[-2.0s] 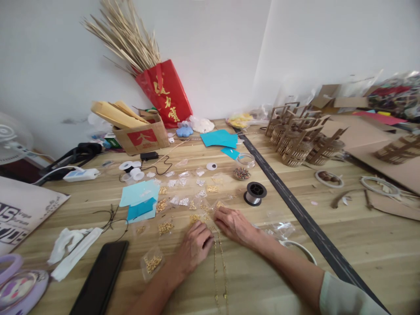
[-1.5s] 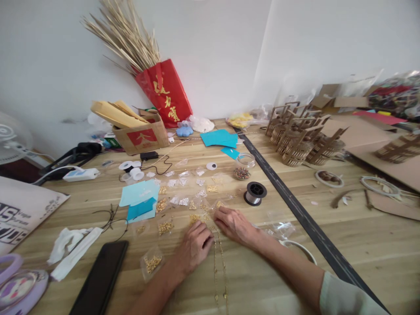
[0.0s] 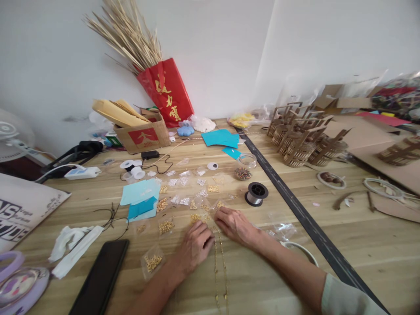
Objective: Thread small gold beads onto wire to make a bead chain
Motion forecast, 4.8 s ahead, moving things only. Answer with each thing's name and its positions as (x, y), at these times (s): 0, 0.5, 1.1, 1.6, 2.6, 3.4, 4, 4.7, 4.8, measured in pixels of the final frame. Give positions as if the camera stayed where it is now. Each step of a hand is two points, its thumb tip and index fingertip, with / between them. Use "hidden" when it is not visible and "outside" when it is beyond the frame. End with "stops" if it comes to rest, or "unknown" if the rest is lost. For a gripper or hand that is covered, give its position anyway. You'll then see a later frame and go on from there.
gold bead chain on thin wire: (220, 264) (220, 266) (220, 268) (221, 277) (222, 283) (222, 284) (221, 283) stops
left hand: (213, 235)/(213, 243) (211, 234)/(212, 242) (212, 233)/(214, 240) (226, 245)/(225, 252) (226, 251)/(224, 256) (228, 251)/(226, 257) (226, 245)/(225, 251) (222, 239)/(225, 246) (223, 239)/(225, 246)
right hand: (217, 220)/(220, 225) (217, 220)/(220, 225) (223, 218)/(226, 224) (244, 217)/(248, 224) (249, 217)/(250, 222) (239, 214)/(235, 210) (236, 234)/(232, 233) (228, 244)/(227, 247) (227, 243)/(227, 246)

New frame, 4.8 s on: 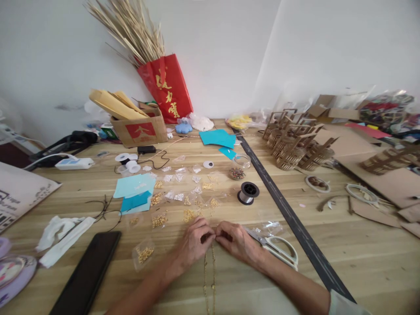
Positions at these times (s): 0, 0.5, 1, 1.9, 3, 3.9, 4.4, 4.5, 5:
gold bead chain on thin wire: (209, 271) (210, 268) (210, 265) (210, 263) (211, 256) stops
left hand: (214, 233)/(215, 240) (214, 229)/(215, 235) (218, 224)/(218, 228) (218, 223)/(218, 228) (216, 222)/(215, 219) stops
right hand: (218, 237)/(218, 240) (220, 231)/(219, 237) (225, 226)/(223, 229) (226, 222)/(226, 226) (224, 223)/(224, 227) stops

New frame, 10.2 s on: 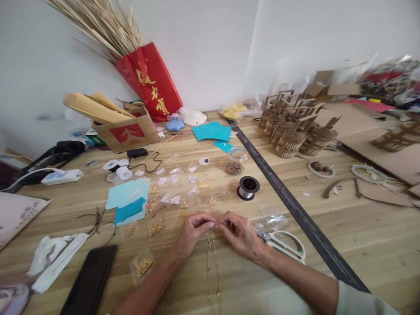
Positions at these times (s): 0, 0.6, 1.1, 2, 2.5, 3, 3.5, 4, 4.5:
right hand: (221, 226)/(220, 231) (218, 227)/(219, 231) (227, 219)/(224, 226) (234, 211)/(227, 219) (222, 226)/(222, 225) (221, 231)/(221, 230) (225, 224)/(223, 227) (219, 230)/(218, 230) (219, 228)/(218, 230)

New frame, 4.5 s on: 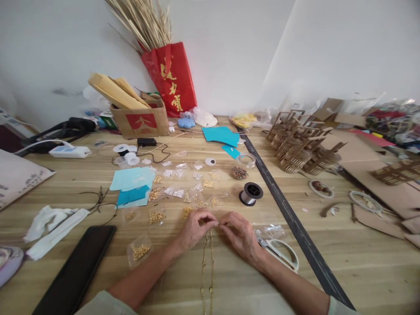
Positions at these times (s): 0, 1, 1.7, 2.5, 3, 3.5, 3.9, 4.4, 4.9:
left hand: (220, 222)/(217, 227) (219, 219)/(217, 225) (213, 208)/(214, 211) (214, 215)/(214, 218) (212, 212)/(213, 214) (216, 220)/(215, 218) (214, 218)/(213, 219) (216, 221)/(215, 219) (218, 225)/(215, 224)
right hand: (221, 226)/(220, 228) (223, 223)/(222, 227) (227, 217)/(226, 223) (226, 218)/(226, 223) (226, 220)/(225, 225) (225, 225)/(225, 229) (225, 224)/(224, 229) (225, 225)/(223, 229) (224, 228)/(222, 231)

